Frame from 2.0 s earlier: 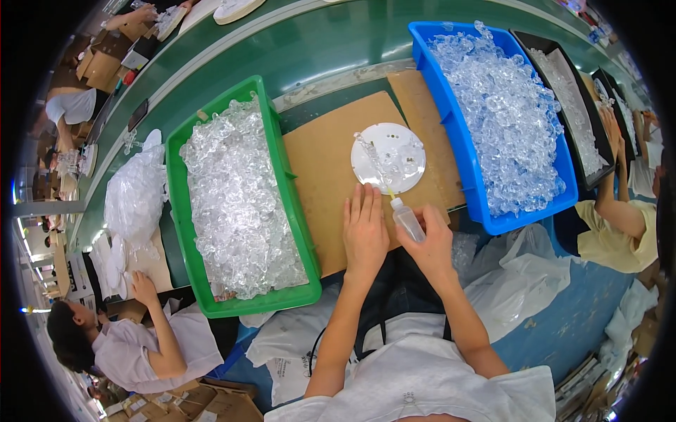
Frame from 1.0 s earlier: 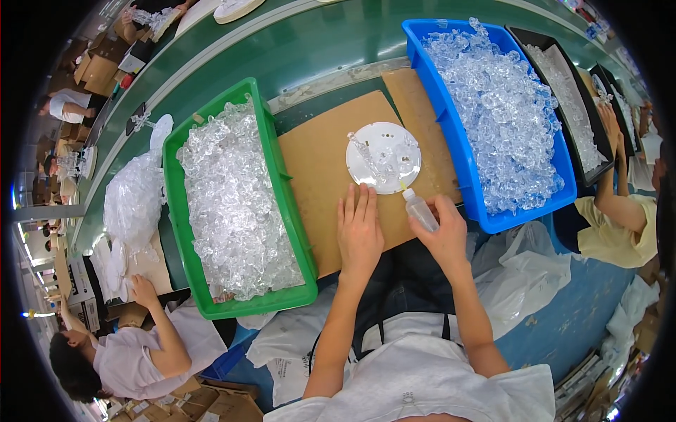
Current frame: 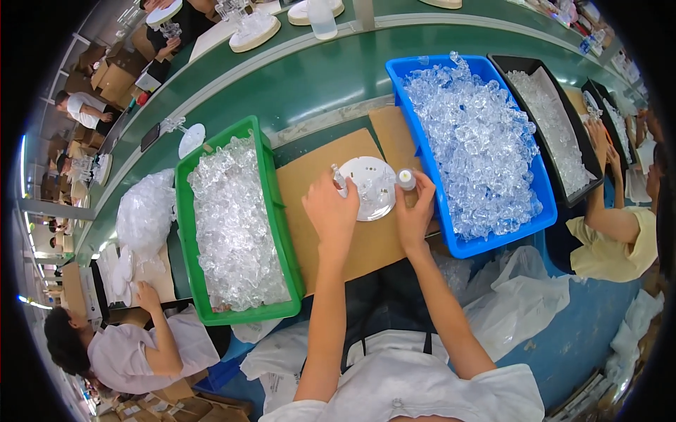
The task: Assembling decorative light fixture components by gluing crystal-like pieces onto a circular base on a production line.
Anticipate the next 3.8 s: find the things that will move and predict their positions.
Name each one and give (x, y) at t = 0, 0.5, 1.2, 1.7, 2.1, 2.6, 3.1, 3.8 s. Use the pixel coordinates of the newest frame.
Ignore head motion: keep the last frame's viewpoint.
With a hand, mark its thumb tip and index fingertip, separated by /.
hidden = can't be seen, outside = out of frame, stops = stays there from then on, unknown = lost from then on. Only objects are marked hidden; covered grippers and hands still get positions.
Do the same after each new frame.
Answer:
white round base with crystal ornament: (367, 189) (334, 127) (320, 40) stops
white round base with crystal ornament: (191, 140) (191, 140) (222, 121) (260, 68) (327, 189) (327, 189) (324, 191) (364, 203)
clear crystal piece: hidden hidden hidden hidden hidden (216, 197) (363, 203) (356, 215)
left hand: (349, 177)/(333, 173) (321, 105)/(314, 99) (214, 105)/(206, 92) (236, 70)/(240, 67) (297, 161)/(294, 146) (225, 198)/(219, 193) (344, 234)/(331, 218) (394, 253)/(381, 228)
right hand: (396, 189)/(415, 175) (400, 199)/(428, 173) (405, 246)/(423, 222) (406, 242)/(417, 221) (410, 246)/(421, 222) (407, 253)/(416, 231) (362, 208)/(364, 196) (355, 213)/(364, 207)

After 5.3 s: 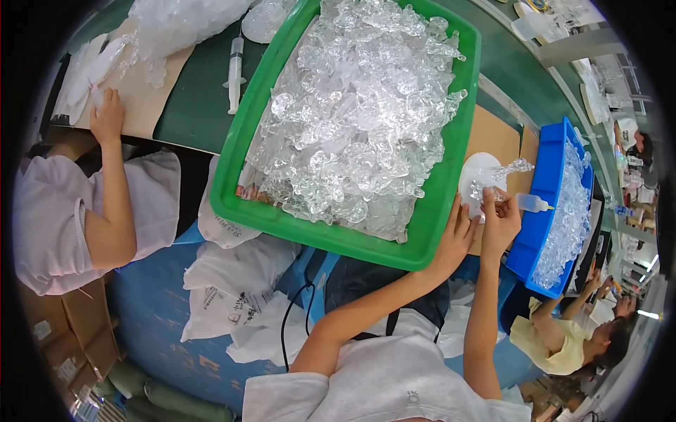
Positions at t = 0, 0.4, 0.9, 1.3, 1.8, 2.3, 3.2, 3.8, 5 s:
white round base with crystal ornament: (483, 185) (481, 184) (483, 185) (486, 184) (485, 184) (488, 181) (497, 183) (495, 185) (481, 182)
clear crystal piece: (481, 193) (481, 188) (482, 194) (488, 191) (482, 187) (488, 186) (507, 191) (504, 195) (485, 190)
left hand: (467, 238)/(474, 215) (465, 240)/(472, 215) (471, 227)/(478, 201) (467, 230)/(470, 200) (464, 233)/(467, 204) (476, 220)/(478, 194) (482, 200)/(482, 177) (487, 203)/(487, 178) (469, 202)/(468, 179)
right hand: (489, 190)/(492, 189) (479, 186)/(490, 188) (488, 193)/(491, 190) (496, 188)/(494, 186) (485, 183)/(492, 182) (492, 181)/(495, 181) (509, 182)/(507, 181) (505, 189)/(505, 187) (487, 187)/(487, 185)

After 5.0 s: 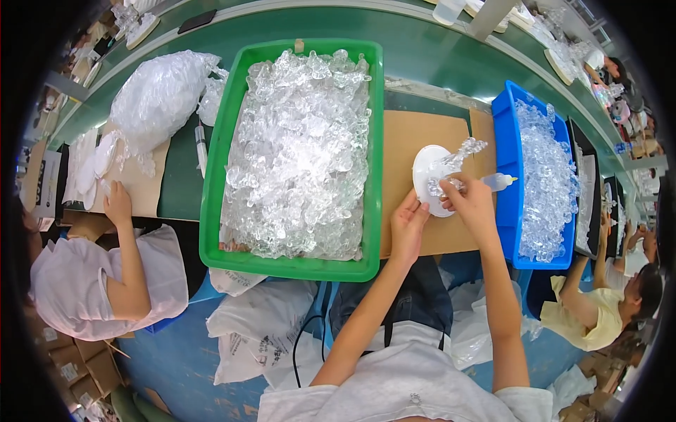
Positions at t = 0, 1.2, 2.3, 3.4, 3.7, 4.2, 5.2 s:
white round base with crystal ornament: (437, 180) (437, 179) (462, 186) (459, 189) (464, 192) (462, 192) (470, 191)
clear crystal piece: (443, 187) (449, 190) (478, 207) (475, 207) (483, 212) (480, 213) (494, 213)
left hand: (429, 203)/(424, 182) (432, 209)/(428, 186) (450, 236)/(448, 207) (445, 237)/(442, 210) (455, 245)/(453, 215) (446, 238)/(441, 213) (457, 250)/(456, 219)
right hand: (441, 184)/(445, 181) (448, 188)/(450, 180) (477, 214)/(479, 197) (469, 218)/(473, 202) (473, 223)/(482, 205) (468, 221)/(474, 206) (478, 230)/(490, 211)

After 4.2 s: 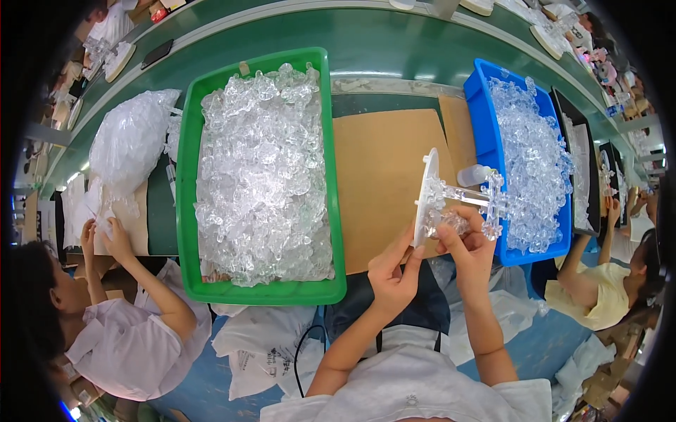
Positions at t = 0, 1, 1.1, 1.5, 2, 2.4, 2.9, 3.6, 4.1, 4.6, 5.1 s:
white round base with crystal ornament: (428, 197) (433, 199) (433, 199) (433, 198) (427, 195) (398, 180) (409, 182) (409, 182) (409, 182) (409, 182) (400, 179)
clear crystal piece: (448, 222) (460, 225) (461, 226) (459, 226) (441, 213) (376, 187) (380, 183) stops
clear crystal piece: hidden hidden hidden hidden hidden hidden hidden (532, 192) (517, 226) (420, 216) (406, 196)
left hand: (418, 248)/(409, 222) (429, 262)/(422, 230) (429, 262)/(422, 232) (428, 258)/(422, 231) (411, 237)/(406, 212) (398, 240)/(372, 210) (404, 271)/(405, 250) (497, 218)/(510, 192) (516, 231)/(517, 205) (398, 238)/(395, 217) (394, 234)/(397, 208)
right hand: (439, 228)/(447, 209) (448, 239)/(463, 214) (447, 240)/(463, 215) (445, 240)/(462, 212) (425, 222)/(438, 202) (379, 195)/(389, 183) (530, 198)/(537, 181) (535, 194)/(536, 188) (525, 237)/(531, 225) (422, 212)/(430, 204) (408, 194)/(421, 192)

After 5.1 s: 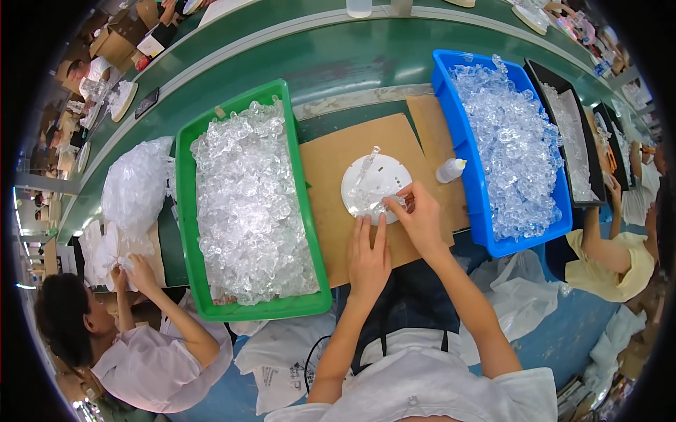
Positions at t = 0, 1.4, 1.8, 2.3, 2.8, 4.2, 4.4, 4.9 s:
white round base with crystal ornament: (376, 189) (385, 184) (385, 183) (385, 184) (385, 184) (401, 188) (401, 188) (410, 187)
small glue bottle with yellow nozzle: (450, 171) (426, 234) (418, 240) (417, 243) (416, 245) (424, 250) (423, 250) (441, 246)
left hand: (384, 241)/(381, 216) (391, 237)/(390, 209) (392, 236)/(389, 210) (389, 237)/(387, 210) (370, 236)/(371, 212) (376, 233)/(377, 210) (379, 235)/(380, 212) (409, 250)/(412, 222)
right hand: (389, 201)/(403, 197) (416, 240)/(427, 225) (407, 248)/(418, 234) (406, 250)/(418, 236) (404, 254)/(415, 240) (414, 258)/(424, 242) (414, 259)/(423, 243) (431, 251)/(442, 239)

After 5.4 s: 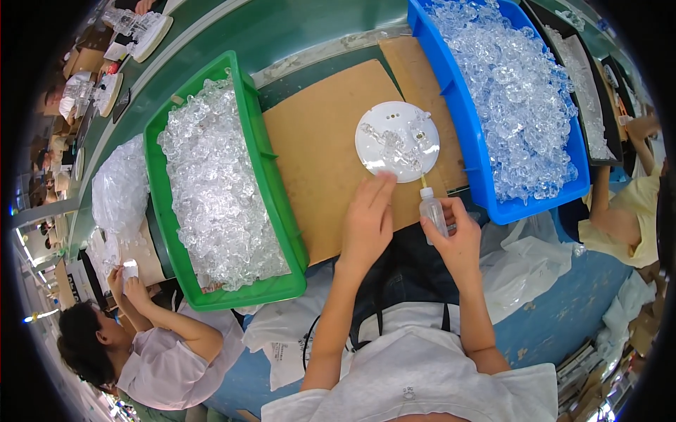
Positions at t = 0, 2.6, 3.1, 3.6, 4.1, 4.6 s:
small glue bottle with yellow nozzle: (433, 214) (437, 214) (430, 218) (429, 216) (432, 214) (438, 174)
right hand: (424, 219)/(437, 205) (428, 220)/(439, 205) (422, 219)/(433, 211) (420, 220)/(432, 210) (424, 221)/(436, 202) (430, 182)/(433, 153)

